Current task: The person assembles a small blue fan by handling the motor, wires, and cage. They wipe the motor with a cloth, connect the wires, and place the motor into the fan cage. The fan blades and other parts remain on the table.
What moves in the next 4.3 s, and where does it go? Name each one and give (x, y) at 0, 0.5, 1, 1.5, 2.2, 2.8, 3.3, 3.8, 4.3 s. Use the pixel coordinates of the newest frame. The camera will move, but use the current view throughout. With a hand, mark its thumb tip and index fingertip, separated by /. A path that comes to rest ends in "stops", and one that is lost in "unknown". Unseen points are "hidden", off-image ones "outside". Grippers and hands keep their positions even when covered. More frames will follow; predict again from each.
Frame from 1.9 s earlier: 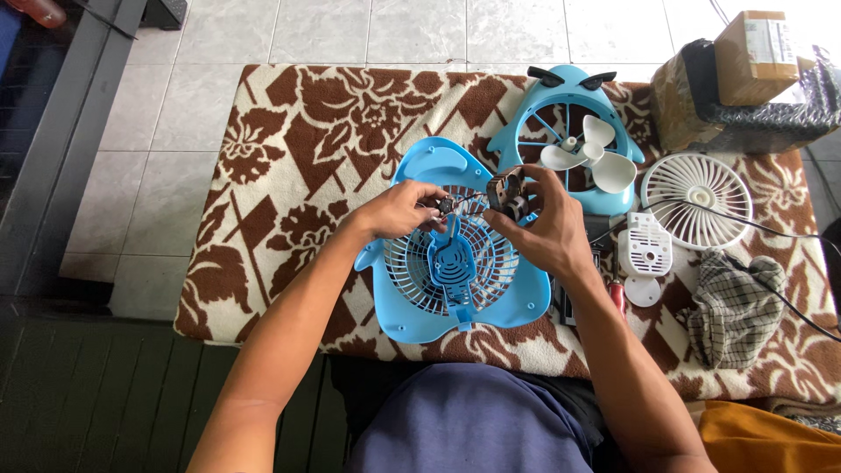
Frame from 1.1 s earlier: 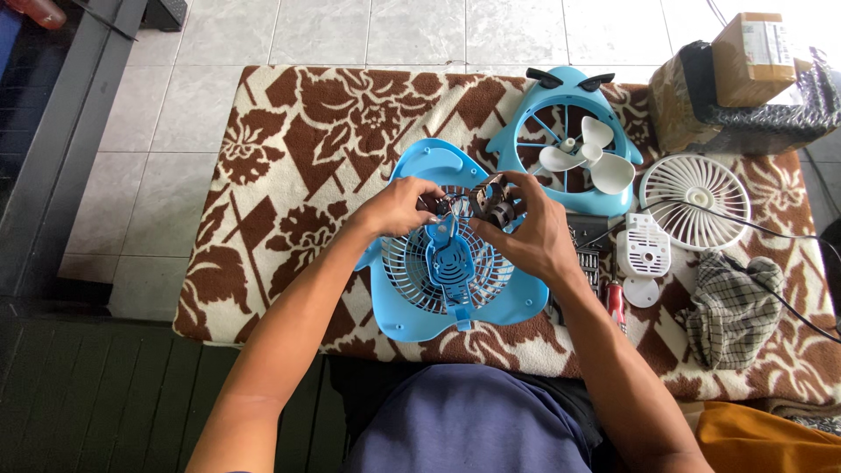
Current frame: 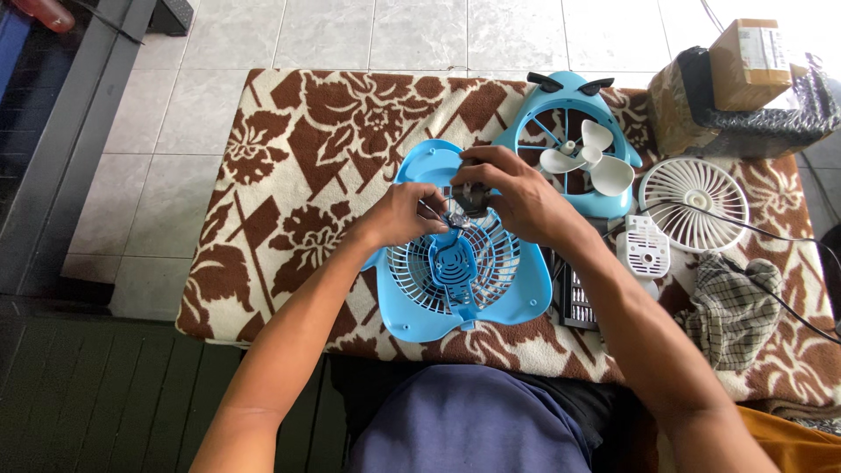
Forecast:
metal fan motor: (473, 197) (444, 198) (423, 200) (413, 205) (408, 203) (406, 220) (400, 215) (409, 234) (399, 230)
left hand: (443, 232)/(443, 213) (451, 237)/(440, 158) (439, 235)/(437, 177) (424, 241)/(425, 180) (430, 232)/(414, 173) (430, 246)/(413, 194) (425, 235)/(408, 192) (429, 262)/(408, 207) (422, 259)/(401, 206)
right hand: (494, 201)/(458, 180) (479, 198)/(427, 196) (465, 181)/(450, 148) (445, 224)/(438, 199) (452, 243)/(444, 194) (454, 232)/(445, 201) (448, 228)/(432, 215) (449, 231)/(439, 197) (456, 224)/(441, 201)

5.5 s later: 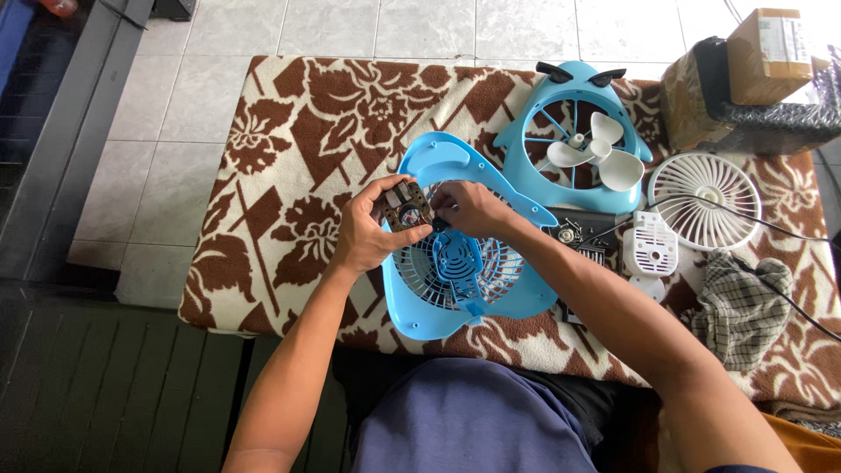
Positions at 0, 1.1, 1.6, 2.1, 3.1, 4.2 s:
metal fan motor: (406, 208) (410, 210) (422, 226) (424, 223) (503, 200) (521, 201)
small black wired switch: (440, 222) hidden hidden hidden (476, 223) (456, 224)
left hand: (427, 231)/(411, 181) (432, 238)/(414, 184) (436, 264)/(431, 201) (438, 261)/(433, 196) (449, 217)/(440, 174) (443, 236)/(464, 221)
right hand: (440, 212)/(437, 206) (443, 215)/(440, 210) (448, 210)/(447, 202) (447, 206)/(435, 197) (496, 219)/(480, 192) (511, 226)/(497, 190)

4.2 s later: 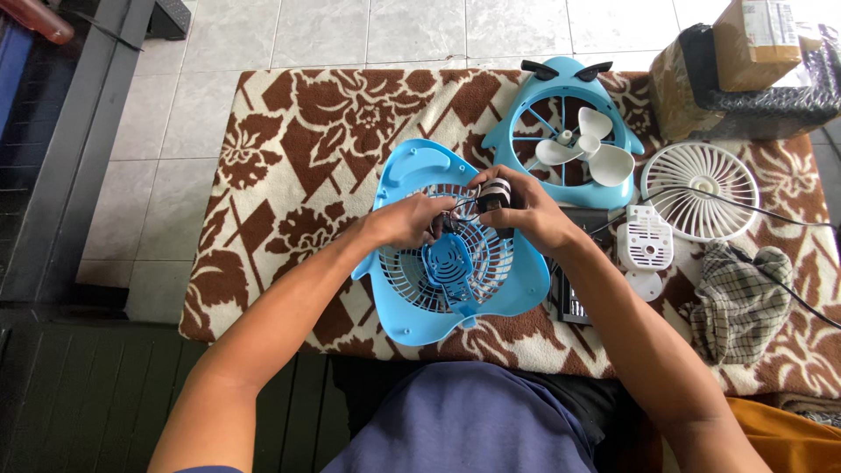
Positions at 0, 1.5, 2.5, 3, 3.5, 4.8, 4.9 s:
metal fan motor: (495, 198) (482, 208) (481, 209) (481, 203) (474, 206) (457, 242) (455, 246)
blue rear fan cage: (448, 250) (446, 254) (438, 245) (437, 241) stops
small black wired switch: (440, 225) (444, 231) (424, 225) stops
left hand: (427, 237)/(448, 221) (436, 252)/(444, 230) (411, 203)/(423, 212) (413, 209)/(424, 218) (405, 206)/(410, 207) (406, 231)/(415, 212) (407, 232)/(415, 211)
right hand: (486, 223)/(472, 189) (472, 237)/(461, 196) (465, 237)/(465, 197) (463, 227)/(468, 191) (457, 233)/(460, 193) (460, 269)/(443, 228) (460, 273)/(443, 232)

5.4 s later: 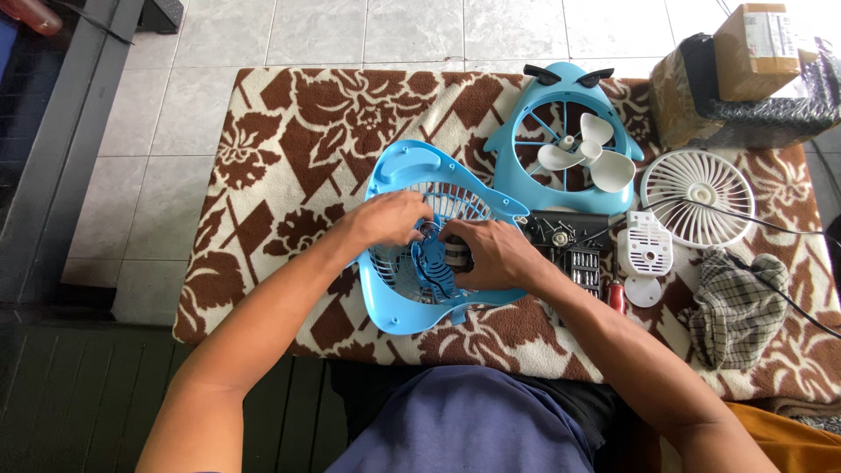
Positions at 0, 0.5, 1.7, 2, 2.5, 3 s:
left hand: (422, 243)/(426, 223) (413, 238)/(426, 221) (414, 233)/(428, 221) (413, 229)/(426, 218) (417, 233)/(431, 214) (417, 217)/(431, 213)
right hand: (462, 279)/(445, 237) (460, 277)/(444, 237) (455, 271)/(443, 231) (454, 267)/(442, 226) stops

